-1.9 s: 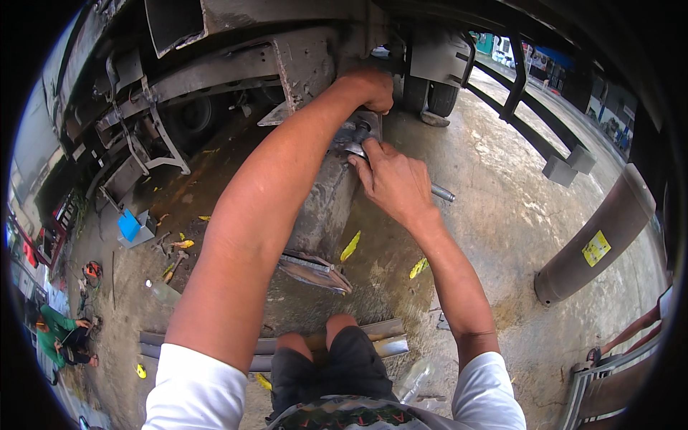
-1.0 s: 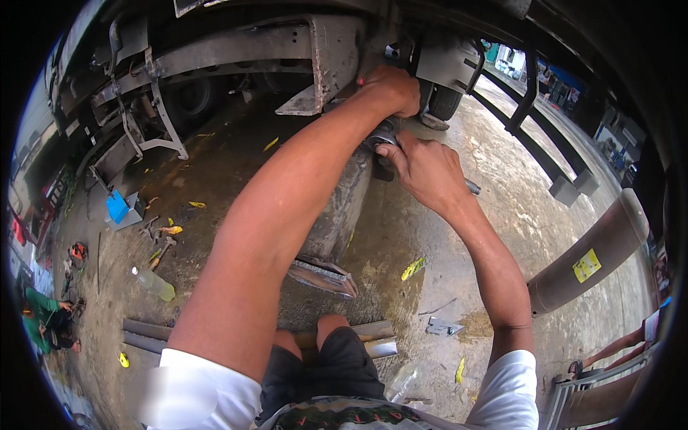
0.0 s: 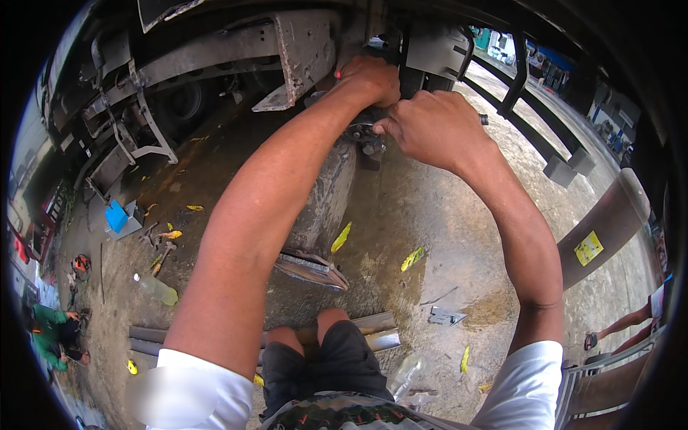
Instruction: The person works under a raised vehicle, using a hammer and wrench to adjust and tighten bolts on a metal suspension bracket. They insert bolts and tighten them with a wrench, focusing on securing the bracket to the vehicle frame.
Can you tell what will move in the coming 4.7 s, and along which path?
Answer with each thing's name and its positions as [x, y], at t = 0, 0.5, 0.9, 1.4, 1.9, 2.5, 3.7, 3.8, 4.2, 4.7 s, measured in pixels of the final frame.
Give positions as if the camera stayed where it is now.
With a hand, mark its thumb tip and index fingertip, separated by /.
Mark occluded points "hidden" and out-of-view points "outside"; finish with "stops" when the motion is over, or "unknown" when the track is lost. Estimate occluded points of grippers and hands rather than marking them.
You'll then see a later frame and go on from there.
ratchet wrench with dark grip: [365, 133] [368, 140] [368, 131] [367, 135] [366, 128] [428, 160] [368, 124] [364, 126] [365, 118] hidden
left hand: [381, 92]/[382, 84] [383, 89]/[381, 84] [386, 90]/[381, 86] [385, 90]/[383, 85] [386, 91]/[385, 86] [383, 91]/[378, 87] [382, 89]/[383, 83] [381, 87]/[381, 81] [382, 68]/[373, 65] [385, 76]/[374, 66]
right hand: [384, 129]/[408, 128] [369, 154]/[383, 152] [377, 137]/[393, 127] [355, 139]/[377, 124] [355, 130]/[369, 115] [349, 133]/[372, 121] [348, 124]/[373, 128] [350, 128]/[375, 125] [355, 123]/[373, 118] [352, 110]/[370, 111]

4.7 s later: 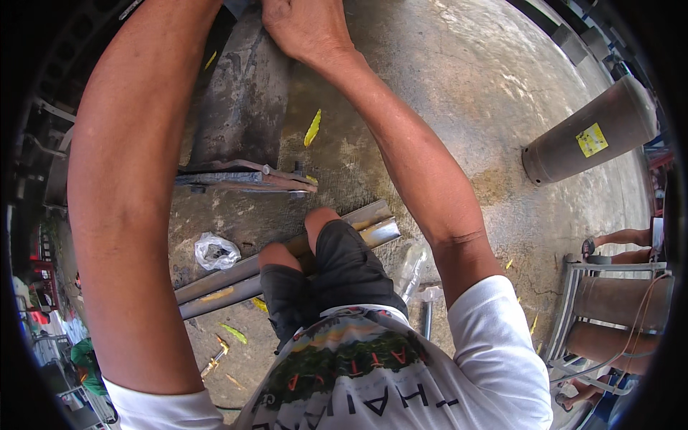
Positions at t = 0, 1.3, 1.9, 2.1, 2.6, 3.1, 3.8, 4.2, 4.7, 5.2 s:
ratchet wrench with dark grip: hidden outside outside outside [389, 8] outside outside outside outside outside
right hand: outside [258, 5]/outside outside [257, 6]/outside outside outside [281, 4]/outside [304, 6]/outside [294, 13]/[305, 5] [303, 9]/outside

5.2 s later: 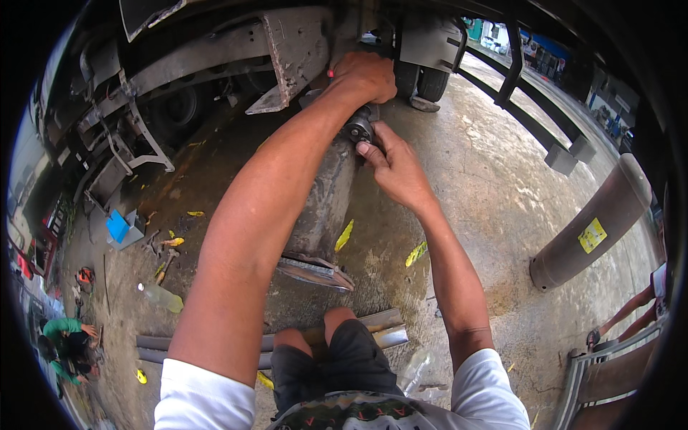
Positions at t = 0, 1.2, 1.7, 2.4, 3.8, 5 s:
right hand: [360, 147]/[363, 135] [355, 145]/[361, 138] [365, 140]/[366, 126] [357, 142]/[362, 132] [357, 130]/[371, 116] [354, 134]/[367, 118]

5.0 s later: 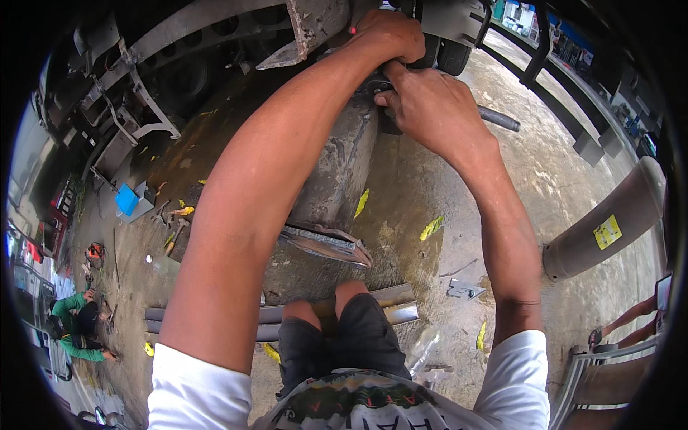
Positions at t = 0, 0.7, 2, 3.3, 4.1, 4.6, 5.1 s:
ratchet wrench with dark grip: [381, 89] [394, 88] [393, 88] [392, 89] [385, 87] stops
small red-tipped wrench: [353, 30] [368, 32] [365, 31] [363, 28] [355, 31] [349, 31] [347, 32]

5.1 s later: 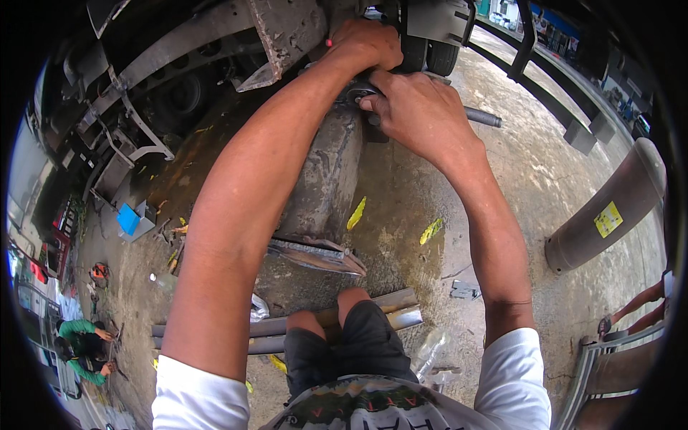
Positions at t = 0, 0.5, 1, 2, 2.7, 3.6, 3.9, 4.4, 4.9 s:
ratchet wrench with dark grip: [363, 94] [366, 97] [372, 98] [376, 98] [374, 99] [367, 84] [371, 108] [373, 99] [374, 96]
small red-tipped wrench: [329, 43] [332, 42] [338, 42] [341, 40] [340, 41] [333, 43] [341, 41] stops
right hand: [373, 103]/[384, 93] [370, 105]/[380, 97] [369, 105]/[380, 100] [368, 104]/[377, 98] [370, 108]/[375, 99] [374, 92]/[391, 88] [364, 120]/[378, 111] [386, 105]/[401, 98] [379, 99]/[400, 96]

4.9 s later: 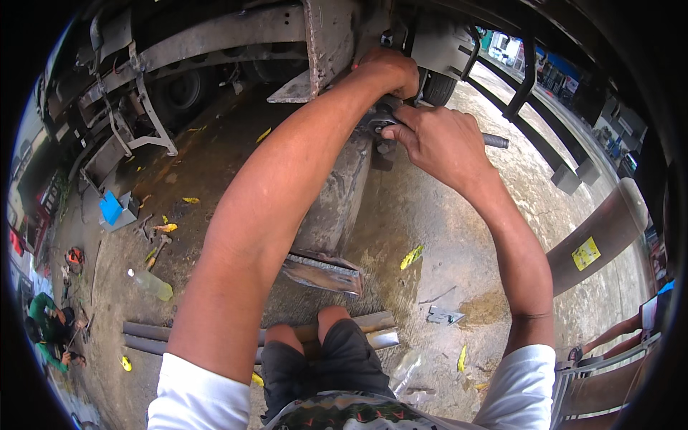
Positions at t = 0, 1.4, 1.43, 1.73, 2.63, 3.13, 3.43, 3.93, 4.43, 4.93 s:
left hand: [389, 92]/[394, 85] [388, 90]/[391, 87] [389, 91]/[390, 87] [403, 97]/[392, 84] [403, 102]/[389, 86] [397, 103]/[389, 89] [402, 102]/[394, 89] [401, 102]/[391, 88] [394, 96]/[393, 91] [399, 101]/[392, 88]
right hand: [390, 129]/[408, 128] [388, 132]/[403, 127] [387, 131]/[402, 128] [381, 137]/[387, 141] [385, 137]/[391, 146] [388, 138]/[413, 153] [382, 139]/[387, 155] [392, 139]/[404, 146] [397, 128]/[426, 126] [395, 146]/[403, 158]

